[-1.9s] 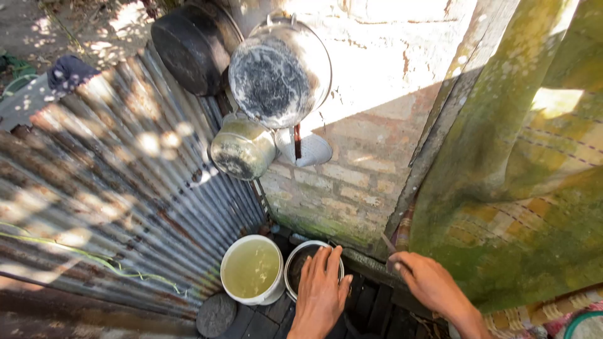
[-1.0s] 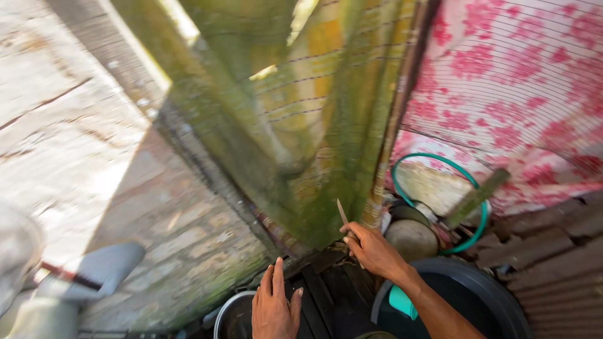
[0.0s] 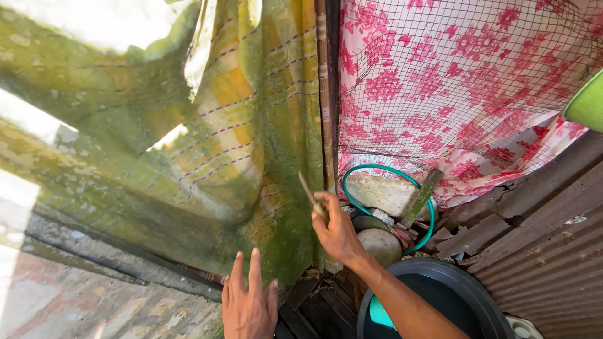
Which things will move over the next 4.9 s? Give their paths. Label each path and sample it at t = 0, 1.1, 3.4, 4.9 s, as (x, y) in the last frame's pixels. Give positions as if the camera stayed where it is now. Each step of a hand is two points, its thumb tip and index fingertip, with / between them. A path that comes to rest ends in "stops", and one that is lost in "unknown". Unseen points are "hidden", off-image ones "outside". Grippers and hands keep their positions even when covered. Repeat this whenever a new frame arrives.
small knife: (312, 198) (345, 42) hidden hidden
green and yellow patterned curtain: (188, 132) (188, 132) (161, 71) (149, 71)
left hand: (274, 284)/(253, 249) (323, 85)/(332, 59) (276, 126)/(280, 115) (272, 130)/(277, 118)
right hand: (314, 215)/(317, 198) (337, 62)/(347, 40) outside outside

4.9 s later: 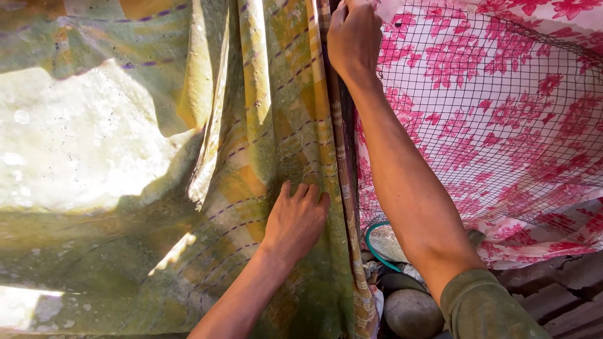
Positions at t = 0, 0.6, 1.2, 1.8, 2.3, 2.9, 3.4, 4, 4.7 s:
small knife: hidden hidden hidden (364, 44) (364, 49) hidden hidden hidden (351, 38)
green and yellow patterned curtain: (184, 169) (207, 168) (207, 168) (207, 168) (212, 173) (211, 166) (205, 165) (212, 161) (205, 165)
left hand: (313, 216)/(317, 202) (329, 165)/(332, 143) (347, 41)/(346, 26) (335, 76)/(340, 53) (326, 119)/(325, 101) (315, 128)/(311, 116) (311, 132)/(309, 119) (309, 141)/(309, 126) (310, 149)/(313, 130)
right hand: (345, 1)/(344, 15) (366, 52)/(372, 20) (380, 23)/(384, 28) (362, 77)/(368, 44) (352, 75)/(363, 50) (347, 55)/(357, 25) (347, 48)/(357, 15) (355, 25)/(362, 4) (344, 64)/(354, 40)

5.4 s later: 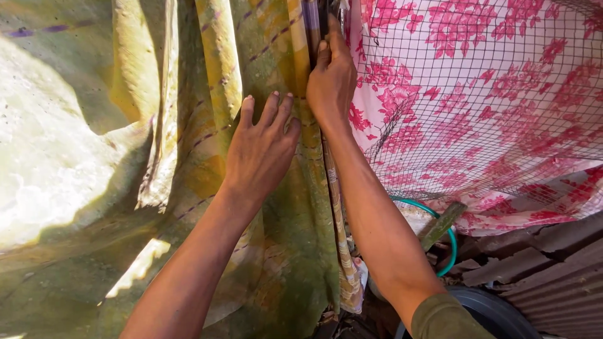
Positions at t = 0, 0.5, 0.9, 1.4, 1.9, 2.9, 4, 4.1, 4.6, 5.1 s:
small knife: (332, 13) (324, 40) (326, 49) (334, 71) (339, 63) (347, 26) (340, 92) (340, 97) (343, 108) (339, 99)
green and yellow patterned curtain: (160, 165) (160, 175) (159, 174) (158, 175) (166, 175) (166, 158) (174, 174) (174, 176) (178, 183) (173, 186)
left hand: (287, 139)/(289, 118) (286, 133)/(283, 114) (286, 138)/(285, 116) (288, 142)/(289, 121) (297, 125)/(297, 99) (298, 127)/(302, 97) (302, 125)/(317, 95) (292, 134)/(303, 107) (287, 144)/(282, 131) (293, 157)/(286, 152)
right hand: (326, 43)/(330, 15) (316, 69)/(323, 43) (319, 79)/(328, 52) (325, 90)/(335, 68) (331, 84)/(339, 59) (336, 49)/(344, 25) (327, 118)/(340, 94) (328, 122)/(342, 99) (330, 132)/(343, 110) (326, 123)/(340, 99)

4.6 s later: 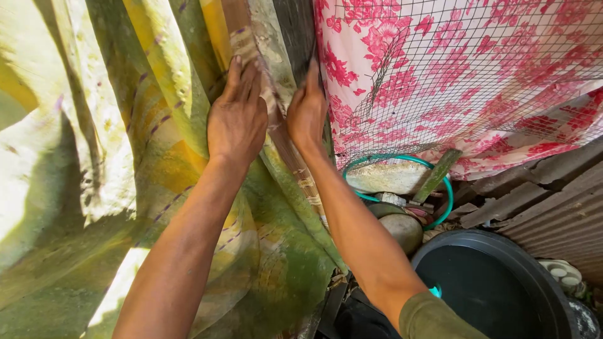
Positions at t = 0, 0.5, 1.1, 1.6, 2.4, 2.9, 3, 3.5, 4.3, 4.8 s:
small knife: (314, 57) (307, 45) (312, 75) (311, 81) (329, 108) (345, 104) (341, 103) (312, 81) (299, 49) (308, 81)
green and yellow patterned curtain: (132, 179) (126, 184) (127, 191) (130, 195) (157, 187) (162, 186) (161, 184) (153, 170) (124, 179) (129, 186)
left hand: (255, 111)/(246, 95) (265, 125)/(255, 119) (255, 139)/(245, 132) (275, 162)/(268, 151) (282, 122)/(284, 104) (284, 135)/(277, 133) (287, 134)/(278, 129) (280, 134)/(270, 126) (276, 140)/(270, 129) (280, 162)/(271, 158)
right hand: (304, 88)/(315, 58) (297, 77)/(309, 44) (303, 97)/(312, 73) (304, 106)/(313, 79) (320, 137)/(329, 108) (331, 124)/(348, 100) (328, 126)/(345, 103) (307, 115)/(317, 85) (298, 87)/(304, 54) (304, 112)/(311, 87)

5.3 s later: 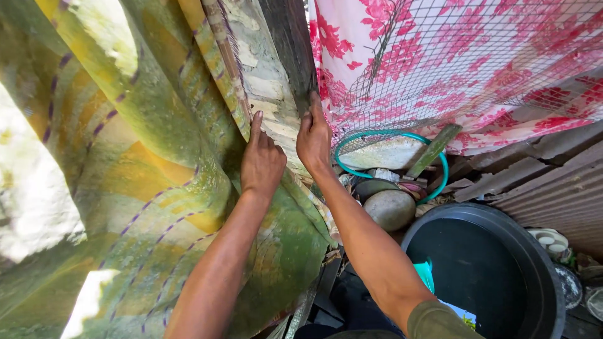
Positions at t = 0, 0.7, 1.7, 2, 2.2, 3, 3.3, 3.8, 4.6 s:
small knife: (313, 89) (307, 85) (319, 103) (318, 112) (313, 102) (314, 119) stops
green and yellow patterned curtain: (122, 188) (135, 191) (141, 193) (137, 197) (135, 200) (142, 208) (145, 211) stops
left hand: (273, 154)/(264, 154) (275, 159)/(265, 157) (277, 166)/(268, 159) (278, 167)/(270, 159) (277, 169)/(271, 155) (283, 169)/(278, 152) stops
right hand: (309, 113)/(315, 89) (304, 112)/(311, 89) (315, 124)/(321, 102) (314, 132)/(322, 112) (311, 123)/(317, 103) (311, 143)/(317, 125) (313, 133)/(319, 114) (316, 134)/(320, 117) (312, 140)/(316, 122)

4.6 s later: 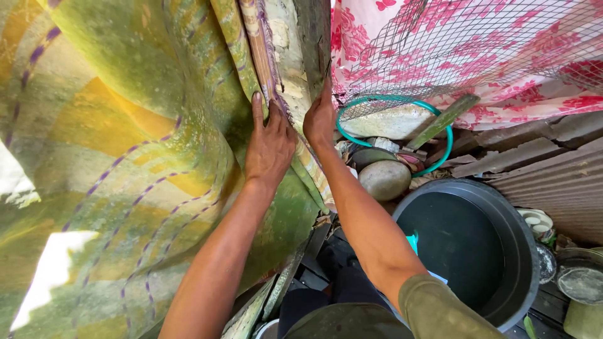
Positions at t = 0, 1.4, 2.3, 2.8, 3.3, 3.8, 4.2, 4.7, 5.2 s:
small knife: (328, 73) (329, 90) (332, 115) (335, 141) (324, 110) (323, 112) (323, 134) (317, 111) (322, 121)
green and yellow patterned curtain: (127, 165) (133, 161) (153, 155) (156, 156) (156, 157) (160, 162) (157, 164) (159, 167) (164, 165)
left hand: (286, 137)/(282, 115) (289, 148)/(288, 130) (291, 145)/(284, 138) (294, 162)/(286, 155) (301, 168)/(299, 149) (283, 165)/(278, 143) (283, 169)/(276, 151) (288, 172)/(281, 154) (287, 170)/(280, 155)
right hand: (322, 101)/(328, 81) (322, 107)/(329, 87) (321, 130)/(332, 115) (330, 155)/(336, 142) (320, 125)/(324, 110) (315, 127)/(322, 113) (315, 148)/(323, 134) (317, 117)/(315, 114) (320, 135)/(325, 125)

